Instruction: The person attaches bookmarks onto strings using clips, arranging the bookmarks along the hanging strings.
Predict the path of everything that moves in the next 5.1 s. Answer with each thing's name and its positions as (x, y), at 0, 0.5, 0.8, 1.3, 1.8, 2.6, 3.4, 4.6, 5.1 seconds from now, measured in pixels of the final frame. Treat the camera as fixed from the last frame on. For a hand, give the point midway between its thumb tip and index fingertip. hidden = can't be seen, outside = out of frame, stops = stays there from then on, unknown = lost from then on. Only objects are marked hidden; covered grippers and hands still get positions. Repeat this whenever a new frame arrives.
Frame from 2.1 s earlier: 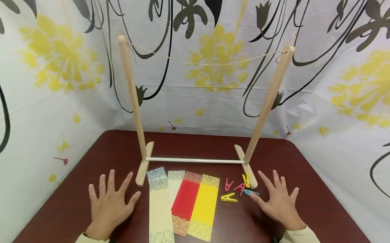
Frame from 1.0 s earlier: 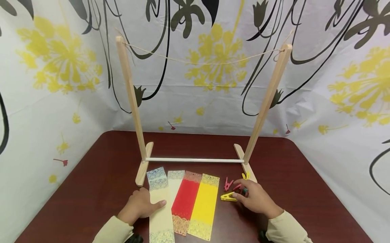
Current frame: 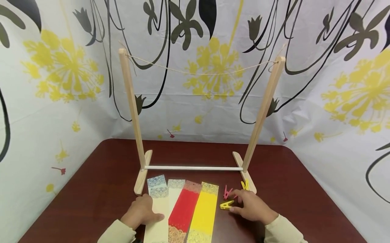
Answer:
beige bookmark: (157, 220) (155, 220) (154, 219) (153, 218) (150, 214) (152, 188) (155, 155) (150, 125) (148, 113)
yellow clothespin: (228, 205) (227, 205) (228, 205) (227, 204) (227, 203) (225, 204) (225, 203) (226, 196) (226, 190)
left hand: (160, 212) (160, 213) (159, 212) (156, 210) (157, 202) (156, 178) (156, 150) (148, 120) (153, 111)
right hand: (231, 204) (229, 204) (228, 204) (228, 204) (229, 204) (231, 207) (231, 204) (232, 198) (233, 192)

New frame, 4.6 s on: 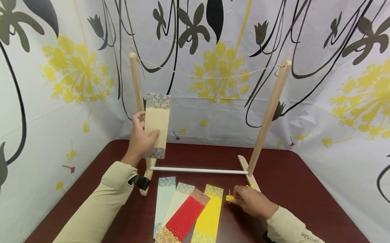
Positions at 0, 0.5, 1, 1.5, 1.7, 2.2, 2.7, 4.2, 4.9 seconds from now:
beige bookmark: (157, 126) (156, 115) (156, 108) (160, 100) (159, 99) (159, 90) (161, 93) (162, 97) (164, 97)
yellow clothespin: (231, 198) (231, 192) (233, 180) (231, 160) (230, 154) (224, 130) (218, 108) (198, 71) (179, 62)
left hand: (155, 121) (161, 113) (163, 108) (165, 102) (164, 100) (164, 90) (167, 92) (168, 96) (169, 97)
right hand: (237, 201) (237, 195) (239, 182) (236, 162) (236, 155) (230, 131) (222, 105) (199, 64) (185, 53)

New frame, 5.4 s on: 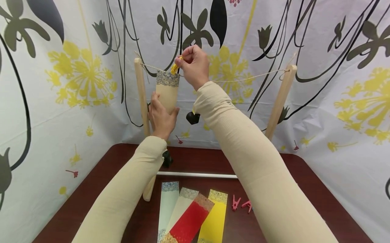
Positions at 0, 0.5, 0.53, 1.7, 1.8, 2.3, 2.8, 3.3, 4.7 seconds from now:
beige bookmark: (167, 101) (167, 100) (167, 100) (167, 102) (167, 101) (167, 107) (167, 109) stops
yellow clothespin: (176, 66) (173, 68) (173, 68) (170, 72) (170, 72) (169, 78) stops
left hand: (171, 100) (171, 100) (171, 100) (172, 102) (173, 102) (174, 103) (174, 102) (175, 103) (176, 131)
right hand: (182, 58) (178, 61) (177, 61) (174, 63) (174, 63) (174, 64) (178, 63) (192, 68) (245, 113)

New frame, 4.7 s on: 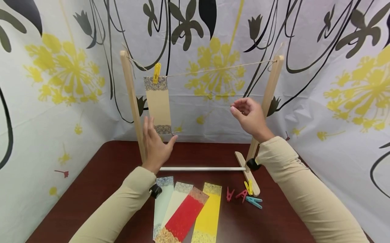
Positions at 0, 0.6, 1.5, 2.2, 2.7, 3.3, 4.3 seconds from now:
red bookmark: (184, 217) (184, 217) (184, 217) (186, 216) (186, 214) (183, 206) (181, 180)
left hand: (168, 126) (171, 154) (191, 197) (191, 212) (190, 210) (189, 202) (186, 174)
right hand: (236, 107) (249, 138) (258, 174) (260, 188) (260, 192) (258, 196) (259, 199)

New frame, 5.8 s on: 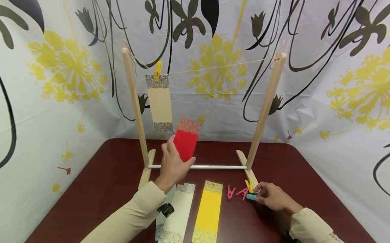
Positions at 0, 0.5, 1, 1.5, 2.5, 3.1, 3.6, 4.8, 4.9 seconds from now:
red bookmark: (183, 150) (184, 143) (183, 138) (183, 132) (186, 120) (184, 116) (184, 112) (182, 106) (182, 106)
blue clothespin: (254, 197) (254, 192) (254, 179) (245, 157) (234, 127) (222, 108) (214, 92) (194, 70) (193, 70)
left hand: (188, 147) (188, 141) (187, 135) (187, 130) (189, 118) (188, 113) (187, 110) (186, 103) (186, 103)
right hand: (259, 197) (260, 189) (255, 174) (249, 152) (236, 119) (227, 101) (218, 86) (201, 67) (201, 66)

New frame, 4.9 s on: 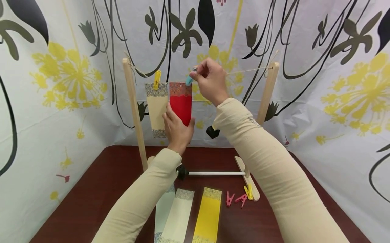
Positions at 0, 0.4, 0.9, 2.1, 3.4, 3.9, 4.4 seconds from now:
blue clothespin: (191, 78) (188, 77) (184, 78) (180, 81) stops
left hand: (184, 110) (183, 108) (183, 108) (182, 107) (182, 114) (183, 117) (185, 119)
right hand: (198, 74) (197, 71) (191, 70) (185, 73) (184, 75) (185, 76) (191, 75)

